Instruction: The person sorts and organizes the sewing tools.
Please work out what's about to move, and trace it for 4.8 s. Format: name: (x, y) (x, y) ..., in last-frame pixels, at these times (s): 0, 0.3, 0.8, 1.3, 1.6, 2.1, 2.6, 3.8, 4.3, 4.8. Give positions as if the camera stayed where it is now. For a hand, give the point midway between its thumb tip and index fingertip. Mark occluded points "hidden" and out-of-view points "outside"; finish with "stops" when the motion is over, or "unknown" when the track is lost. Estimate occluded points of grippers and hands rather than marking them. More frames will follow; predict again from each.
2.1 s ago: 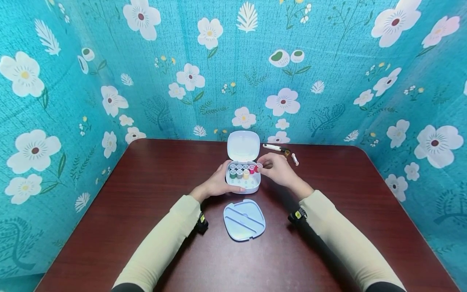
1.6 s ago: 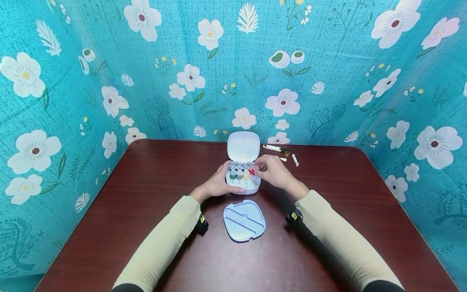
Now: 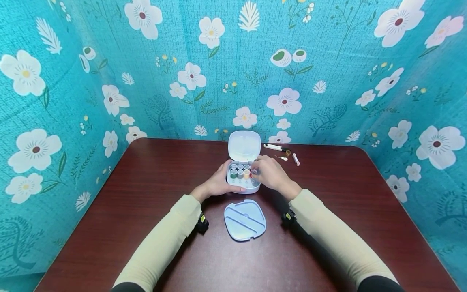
right hand: (255, 173) (255, 173) (255, 174) (256, 175) (254, 179) (250, 191) (245, 207) (243, 219) stops

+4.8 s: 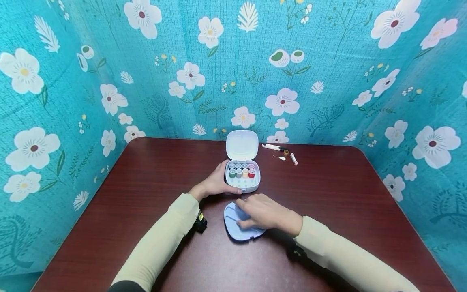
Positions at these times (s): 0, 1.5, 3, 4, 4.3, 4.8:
light blue divider tray: (243, 221) (245, 186) (241, 171) (241, 173) stops
right hand: (243, 218) (248, 183) (246, 167) (244, 171) stops

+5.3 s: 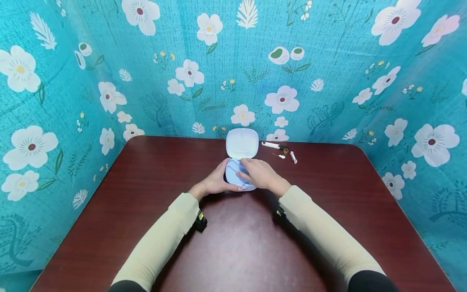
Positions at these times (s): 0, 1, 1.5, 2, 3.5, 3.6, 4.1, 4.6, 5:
small white needle tube: (293, 157) (293, 157) (293, 157) (293, 157) (292, 157) (291, 158) (289, 158) (283, 159) (277, 160)
right hand: (243, 171) (253, 171) (277, 158) (290, 155) (297, 156) (297, 156) (295, 157) (289, 158) (281, 159)

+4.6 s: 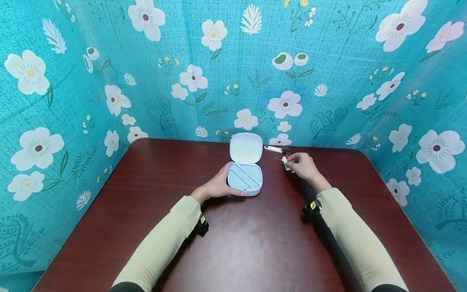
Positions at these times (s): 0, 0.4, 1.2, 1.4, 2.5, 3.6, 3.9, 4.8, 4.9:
small white needle tube: (285, 163) (280, 164) (271, 166) (269, 166) (255, 171) (237, 180) stops
right hand: (291, 162) (284, 163) (276, 165) (273, 166) (259, 171) (241, 180) (242, 179) (257, 174) (258, 173)

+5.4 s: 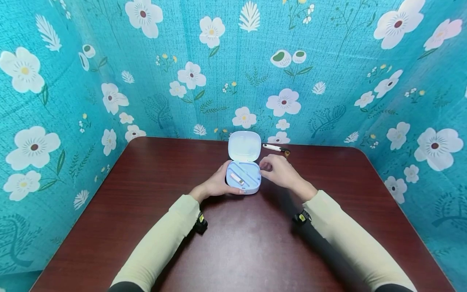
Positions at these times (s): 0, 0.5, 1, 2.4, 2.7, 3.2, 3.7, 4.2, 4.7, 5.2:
white needle threader: (283, 159) (283, 159) (283, 159) (283, 158) (282, 158) (281, 159) (280, 159) (278, 162) (276, 164) (272, 167)
right hand: (264, 170) (276, 166) (282, 162) (287, 158) (286, 157) (285, 157) (284, 158) (283, 162) (281, 165) (277, 167)

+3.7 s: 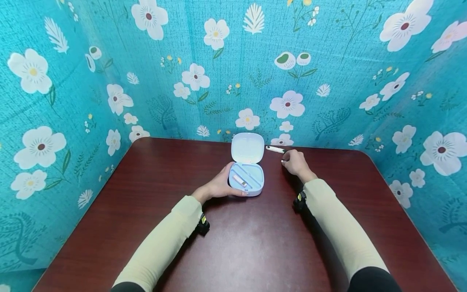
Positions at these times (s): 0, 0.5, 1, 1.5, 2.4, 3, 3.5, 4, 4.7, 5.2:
white needle threader: (283, 161) (281, 164) (279, 166) (275, 169) (261, 166) (255, 167) stops
right hand: (287, 160) (286, 164) (284, 167) (280, 169) (266, 167) (259, 166) (258, 166) (260, 166) (270, 167) (283, 164)

